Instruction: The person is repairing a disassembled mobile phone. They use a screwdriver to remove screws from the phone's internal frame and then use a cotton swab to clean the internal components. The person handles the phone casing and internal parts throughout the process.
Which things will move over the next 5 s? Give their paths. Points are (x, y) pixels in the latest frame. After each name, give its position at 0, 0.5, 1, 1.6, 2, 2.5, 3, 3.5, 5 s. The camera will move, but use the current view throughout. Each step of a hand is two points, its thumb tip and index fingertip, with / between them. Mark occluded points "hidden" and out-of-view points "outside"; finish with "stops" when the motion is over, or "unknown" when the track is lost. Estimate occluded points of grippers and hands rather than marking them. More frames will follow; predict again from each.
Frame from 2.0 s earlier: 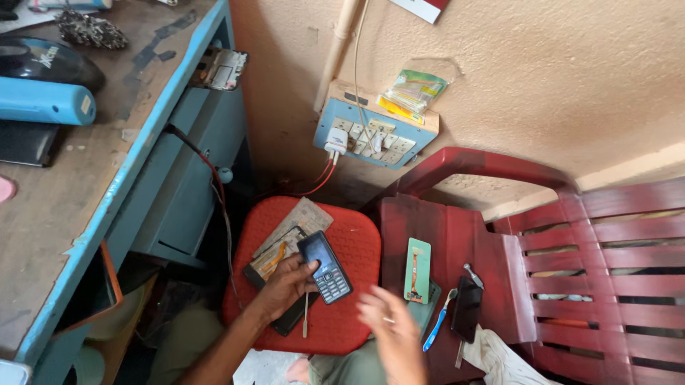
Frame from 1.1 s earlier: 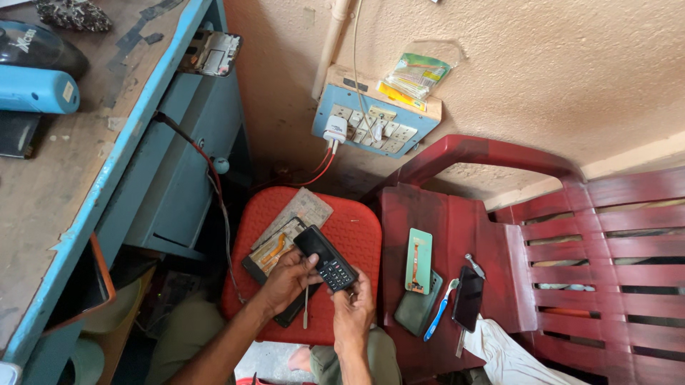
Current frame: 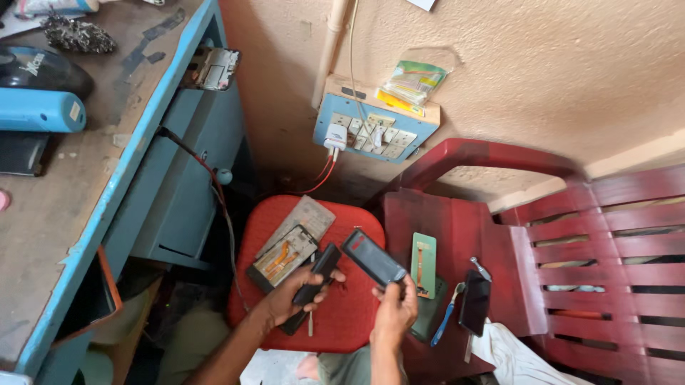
black keypad phone: (317, 275) (309, 270) (308, 278) (308, 286) (310, 286) (305, 271) (309, 274) (310, 278) (315, 280)
black protective phone case: (374, 258) (356, 258) (336, 258) stops
black phone back cover: (318, 276) (309, 270) (308, 278) (308, 286) (310, 286) (306, 271) (310, 274) (311, 278) (317, 280)
left hand: (320, 273)/(340, 277) (304, 253)/(331, 257) (308, 271)/(317, 268) (318, 269)/(329, 282) (313, 260)/(331, 284) (300, 244)/(324, 254) (316, 257)/(324, 251) (320, 264)/(324, 251) (319, 262)/(329, 265)
right hand: (395, 282)/(398, 270) (362, 279)/(373, 270) (321, 288)/(300, 249) (328, 274)/(332, 254) (325, 280)/(336, 260) (317, 302)/(321, 285) (307, 299)/(312, 282) (306, 305)/(308, 285) (314, 313)/(328, 277)

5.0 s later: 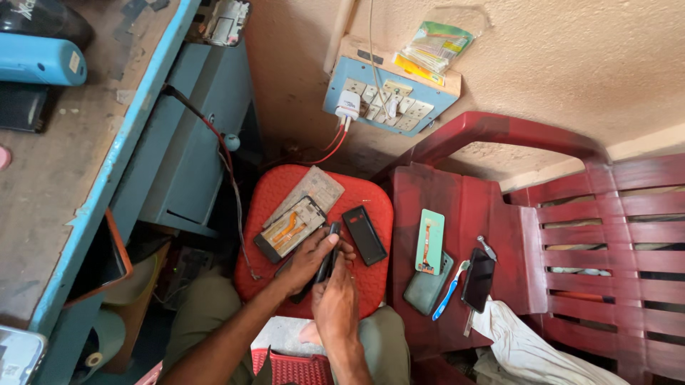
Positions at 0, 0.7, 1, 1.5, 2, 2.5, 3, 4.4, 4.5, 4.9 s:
black keypad phone: (327, 253) (321, 255) (320, 254) (321, 258) (325, 251) (318, 252) (315, 250) (308, 236) (307, 236) (314, 239)
black phone back cover: (330, 253) (368, 249) (365, 245) stops
phone battery: hidden (320, 262) (318, 262) (318, 267) (329, 267) (379, 252) (367, 247) stops
left hand: (332, 236)/(342, 239) (310, 219)/(345, 237) (309, 218)/(343, 238) (315, 227)/(335, 246) (312, 222)/(338, 238) (303, 213)/(341, 238) (299, 212)/(338, 237) (290, 206)/(323, 216) (295, 208)/(324, 216) (307, 210)/(331, 217)
right hand: (326, 285)/(341, 251) (379, 267)/(384, 252) (371, 268)/(378, 256) (326, 260)/(335, 250) (320, 272)/(338, 260) (385, 244)/(398, 228) (372, 234)/(379, 224) (332, 301)/(332, 296) (339, 302)/(340, 297) (373, 287)/(373, 282)

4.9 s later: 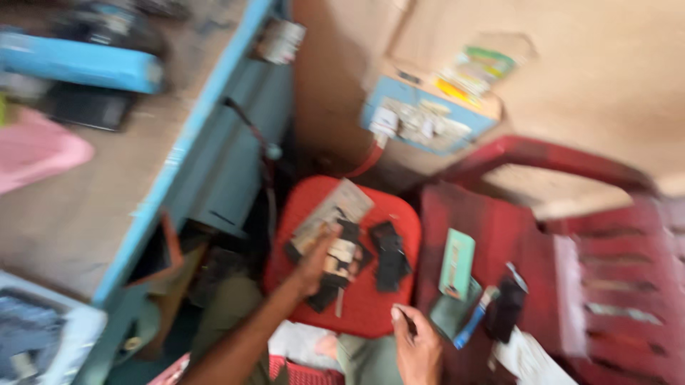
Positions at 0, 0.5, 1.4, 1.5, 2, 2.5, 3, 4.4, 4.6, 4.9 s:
black protective phone case: (381, 234) (381, 234) (381, 234) (381, 234) (381, 234) (381, 234) (386, 242) (386, 256) stops
black phone back cover: (390, 263) (390, 263) (390, 263) (390, 263) (390, 263) (394, 260) (388, 240) (384, 248) stops
phone battery: (390, 271) (390, 271) (390, 271) (390, 271) (390, 271) (392, 269) (391, 249) (385, 255) stops
small screwdriver: (517, 278) (517, 278) (514, 274) (514, 275) (521, 242) (399, 277) (403, 259) (363, 294) stops
left hand: (335, 225)/(358, 234) (337, 232)/(362, 241) (343, 237)/(368, 247) (344, 236)/(369, 247) (338, 229)/(363, 237) (335, 229)/(357, 233) (338, 229)/(360, 234) (333, 228)/(363, 241) (332, 228)/(362, 235) (333, 228)/(362, 232)
right hand: (395, 309)/(396, 304) (517, 270)/(519, 267) (512, 281)/(514, 275) (514, 283)/(516, 276) (515, 250)/(518, 246) (375, 282)/(405, 265) (384, 263)/(401, 245) (356, 299)/(365, 294) (364, 299)/(371, 294) (364, 302)/(372, 296)

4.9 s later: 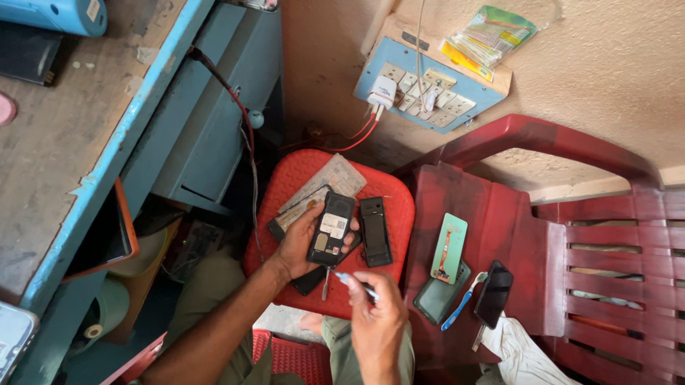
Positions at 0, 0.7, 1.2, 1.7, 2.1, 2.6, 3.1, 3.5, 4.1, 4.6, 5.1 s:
black keypad phone: (332, 229) (333, 230) (332, 228) (331, 227) (330, 227) (329, 227) (349, 245) (336, 220) (323, 219) stops
small screwdriver: (354, 283) (339, 278) (336, 277) (332, 273) (336, 273) (335, 272) (356, 285) (344, 260) (350, 265) (393, 264) (387, 253)
left hand: (320, 202)/(352, 207) (323, 205)/(351, 213) (323, 205)/(351, 217) (323, 205)/(347, 214) (321, 204)/(345, 212) (321, 204)/(343, 208) (345, 224)/(366, 235) (327, 202)/(352, 212) (312, 200)/(337, 205) (335, 216)/(343, 223) (334, 212)/(343, 223)
right hand: (350, 280)/(359, 275) (332, 275)/(341, 271) (330, 274)/(338, 270) (331, 276)/(330, 265) (331, 270)/(334, 261) (336, 274)/(335, 261) (355, 290)/(358, 277) (341, 263)/(345, 248) (349, 271)/(350, 259) (394, 265)/(399, 257) (388, 261)/(389, 250)

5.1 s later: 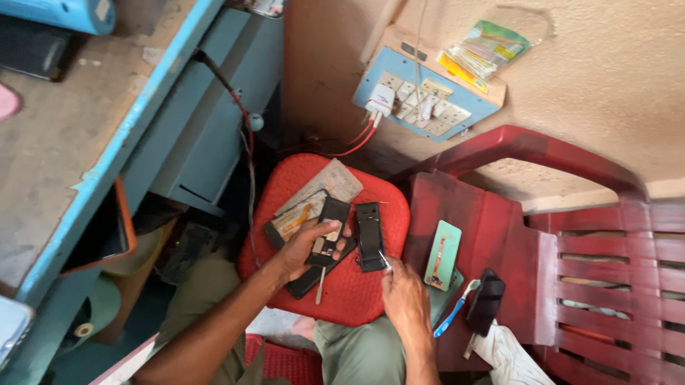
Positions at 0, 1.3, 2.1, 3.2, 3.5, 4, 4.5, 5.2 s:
small screwdriver: (386, 263) (355, 286) (367, 272) (351, 265) (355, 263) (356, 259) (356, 268) (358, 265)
left hand: (336, 222)/(344, 233) (315, 202)/(350, 209) (319, 207)/(357, 218) (325, 217)/(350, 242) (328, 218)/(351, 240) (326, 218)/(350, 244) (326, 218)/(350, 245) (320, 213)/(349, 233)
right hand: (387, 271)/(388, 259) (349, 287)/(356, 273) (361, 266)/(369, 259) (345, 266)/(355, 252) (349, 264)/(358, 250) (351, 261)/(354, 244) stops

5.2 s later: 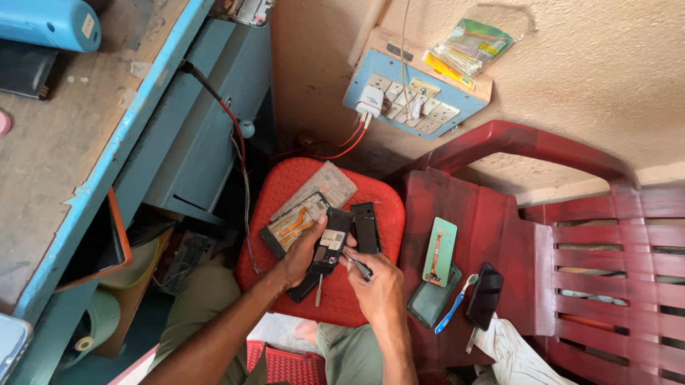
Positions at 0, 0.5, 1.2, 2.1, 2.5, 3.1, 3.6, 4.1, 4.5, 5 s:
small screwdriver: (359, 266) (359, 267) (357, 265) (348, 268) (340, 265) (341, 263) (338, 261) (337, 256) (340, 261) (346, 263)
left hand: (319, 215)/(348, 234) (321, 218)/(348, 238) (324, 221)/(350, 243) (313, 208)/(351, 214) (316, 209)/(354, 216) (324, 221)/(349, 236) stops
right hand: (352, 264)/(352, 251) (351, 264)/(350, 250) (347, 263)/(352, 253) (342, 269)/(349, 257) (333, 262)/(339, 250) (330, 257)/(336, 254) (330, 261)/(336, 250) (332, 261)/(338, 244) (331, 260)/(340, 246) (337, 264)/(341, 252)

